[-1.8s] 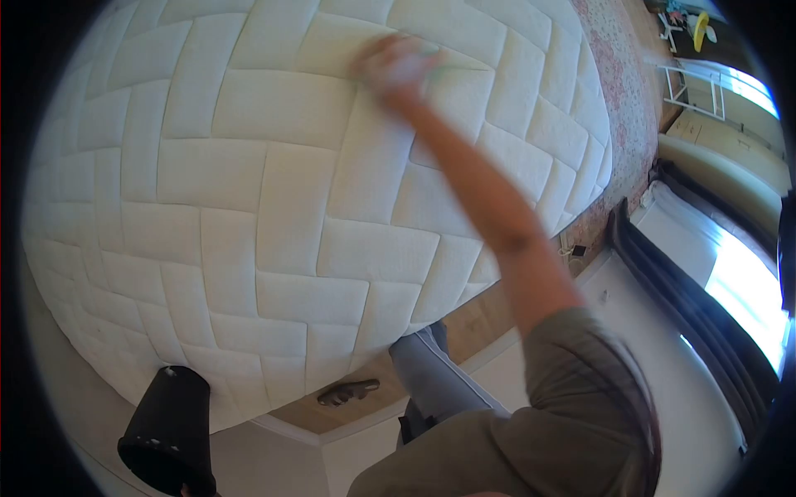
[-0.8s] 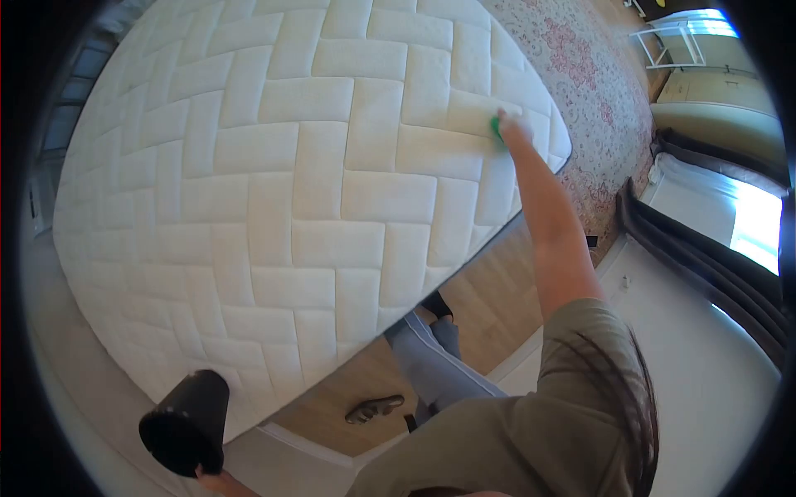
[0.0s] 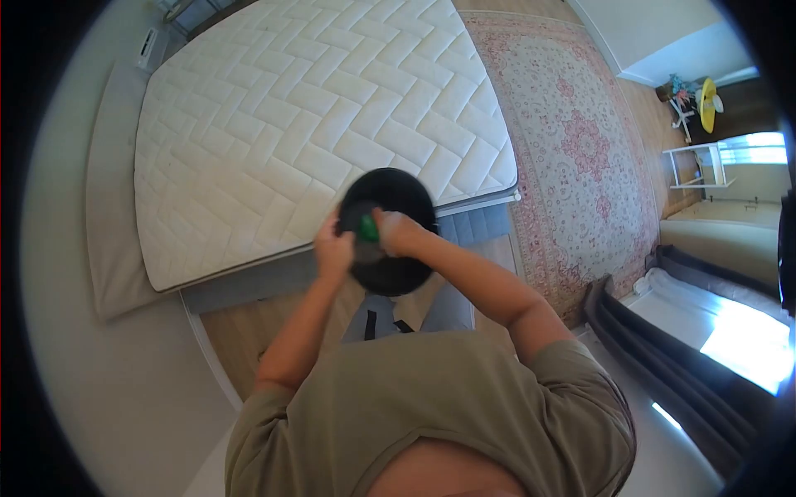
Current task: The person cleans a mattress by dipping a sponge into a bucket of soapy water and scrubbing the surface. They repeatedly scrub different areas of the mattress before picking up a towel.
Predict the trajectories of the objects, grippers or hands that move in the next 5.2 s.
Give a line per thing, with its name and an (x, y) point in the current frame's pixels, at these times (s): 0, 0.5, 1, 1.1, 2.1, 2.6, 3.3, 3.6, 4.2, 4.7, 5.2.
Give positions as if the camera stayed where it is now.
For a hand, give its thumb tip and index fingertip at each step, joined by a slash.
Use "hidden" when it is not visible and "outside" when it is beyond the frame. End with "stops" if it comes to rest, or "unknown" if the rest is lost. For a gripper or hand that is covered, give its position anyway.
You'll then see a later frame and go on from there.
black plastic bucket: (388, 231) (586, 235) (626, 171) (625, 159) (510, 67) (453, 149) (460, 176) (472, 192) (475, 191) stops
green sponge: (369, 226) hidden hidden hidden (522, 68) (431, 64) (427, 88) (340, 148) (350, 140) (353, 150) (357, 161)
left hand: (347, 233)/(342, 203) (571, 249)/(575, 218) (626, 175)/(627, 149) (626, 161)/(624, 136) (517, 90)/(493, 92) (482, 160)/(466, 177) (483, 173)/(485, 200) (494, 189)/(498, 213) stops
right hand: (384, 244)/(379, 214) (515, 237)/(510, 220) (581, 198)/(571, 186) (584, 189)/(574, 178) (537, 69)/(508, 62) (438, 69)/(411, 59) (423, 94)/(410, 94) (342, 143)/(334, 145) (346, 138)/(337, 141) (344, 154)/(336, 159) (359, 162)/(350, 164)

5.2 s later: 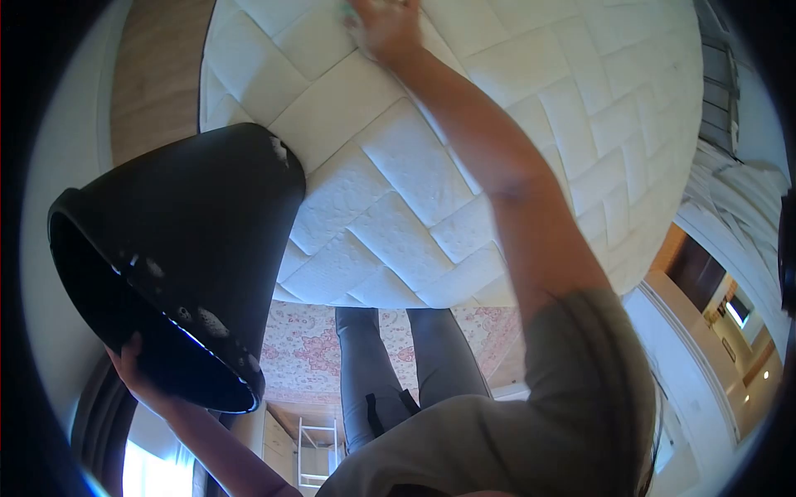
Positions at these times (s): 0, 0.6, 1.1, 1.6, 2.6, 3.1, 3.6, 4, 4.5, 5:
black plastic bucket: (178, 267) (178, 259) (180, 246) (178, 247) (177, 248) (177, 249) (186, 260) (185, 272) (196, 362) (191, 351)
green sponge: (354, 15) (350, 35) (454, 32) (499, 89) (559, 184) (569, 202) (510, 211) (362, 87) (330, 52) (295, 98)
right hand: (349, 18)/outside (344, 37)/(347, 18) (442, 34)/(448, 15) (485, 97)/(490, 77) (551, 184)/(552, 170) (556, 195)/(559, 180) (503, 217)/(506, 198) (364, 97)/(369, 79) (337, 55)/(341, 39) (305, 100)/(302, 79)

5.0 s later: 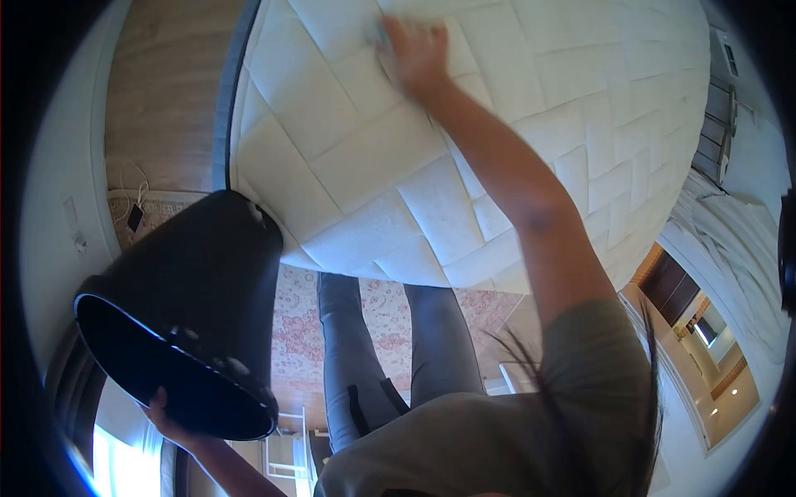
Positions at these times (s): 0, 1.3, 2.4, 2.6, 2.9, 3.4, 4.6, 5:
black plastic bucket: (187, 318) (172, 315) (195, 386) (219, 411) (350, 474) (573, 422) (667, 356) (689, 328)
green sponge: (384, 40) (499, 213) (330, 81) (402, 189) (497, 328) (540, 415) hidden hidden
left hand: (159, 389)/(150, 365) (149, 374)/(139, 350) (183, 431)/(157, 405) (206, 450)/(178, 430) outside (572, 441)/(594, 427) (666, 355)/(675, 347) (693, 323)/(699, 315)
right hand: (380, 48)/(386, 27) (403, 214)/(413, 172) (342, 88)/(343, 64) (399, 194)/(399, 177) (494, 316)/(503, 305) (547, 413)/(545, 402) (639, 328)/(639, 319) (665, 303)/(664, 295)

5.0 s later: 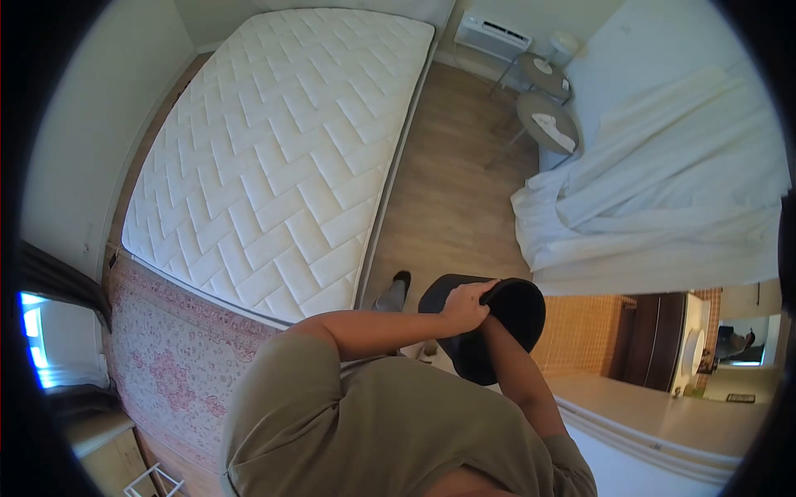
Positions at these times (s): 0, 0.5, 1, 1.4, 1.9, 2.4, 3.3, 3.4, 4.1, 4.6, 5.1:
black plastic bucket: (488, 323) (466, 185) (366, 102) (312, 98) (306, 135) (322, 164) (327, 171) (327, 171) (334, 179) (336, 180) (345, 191)
green sponge: hidden (467, 213) (394, 75) (353, 55) (335, 91) (322, 117) (279, 138) (314, 123) (336, 111) (342, 116) (331, 125)
left hand: (484, 306)/(497, 281) (447, 159)/(441, 138) (353, 118)/(331, 116) (309, 136)/(289, 145) (318, 166)/(306, 181) (333, 167)/(333, 182) (337, 168)/(338, 186) (337, 170)/(338, 188) (344, 173)/(345, 192) (346, 175)/(346, 195) (354, 184)/(354, 202)
right hand: (440, 319)/(440, 309) (451, 212)/(451, 209) (384, 71)/(375, 84) (344, 49)/(340, 60) (339, 94)/(332, 89) (325, 118)/(316, 117) (283, 137)/(280, 135) (316, 122)/(310, 121) (332, 116)/(324, 116) (344, 116)/(337, 117) (334, 125)/(327, 126)

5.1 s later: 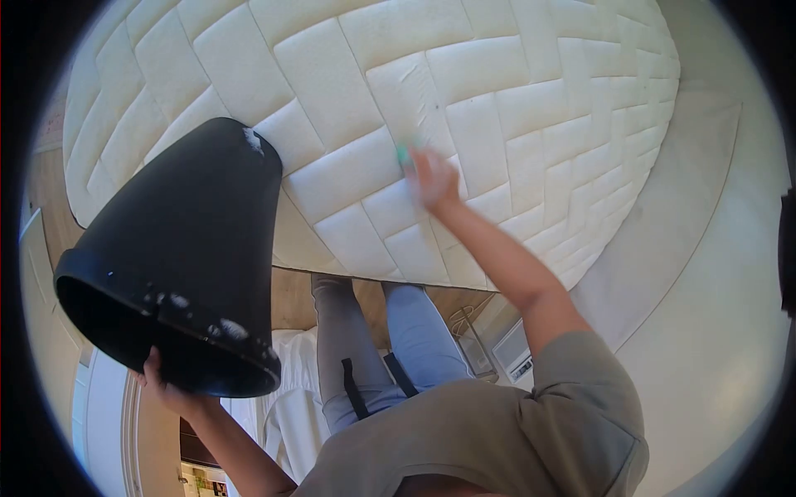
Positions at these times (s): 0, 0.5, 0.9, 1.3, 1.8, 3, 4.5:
black plastic bucket: (178, 263) (175, 261) (180, 251) (336, 352) (361, 393) stops
green sponge: (405, 158) (379, 124) (360, 24) (444, 198) (445, 209) stops
white towel with red stripes: hidden hidden hidden hidden (414, 419) (459, 438) (482, 458)
left hand: (149, 354)/(134, 336) (146, 353)/(131, 335) (142, 348)/(127, 324) (129, 382)/(141, 324) (222, 344)/(201, 322) (462, 427)/(470, 421) outside/(450, 491)
right hand: (407, 163)/(408, 147) (382, 129)/(386, 117) (371, 32)/(370, 28) (450, 232)/(477, 216) (405, 381)/(408, 381) (479, 458)/(471, 454) (462, 423)/(455, 420)

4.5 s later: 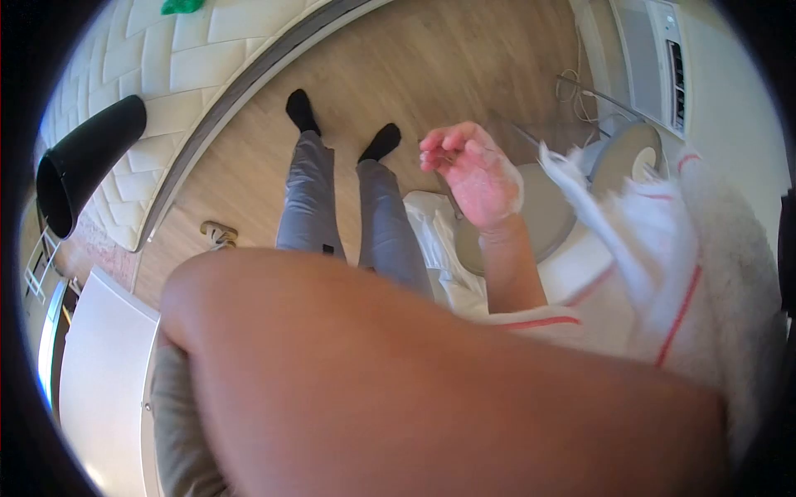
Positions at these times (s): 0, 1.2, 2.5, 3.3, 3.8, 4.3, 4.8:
white towel with red stripes: (647, 273) (506, 249) (404, 352) (459, 386) (519, 415) (572, 267) (503, 268)
left hand: (477, 439)/(507, 415) (501, 409)/(521, 377) (431, 412)/(441, 377) (392, 479)/(400, 448) outside (547, 280)/(556, 277) (110, 164)/(87, 163)
right hand: (480, 146)/(452, 144) (456, 158)/(440, 159) (458, 139)/(441, 141) (479, 161)/(463, 162) (506, 176)/(493, 173) (472, 244)/(461, 238) (418, 113)/(425, 112)

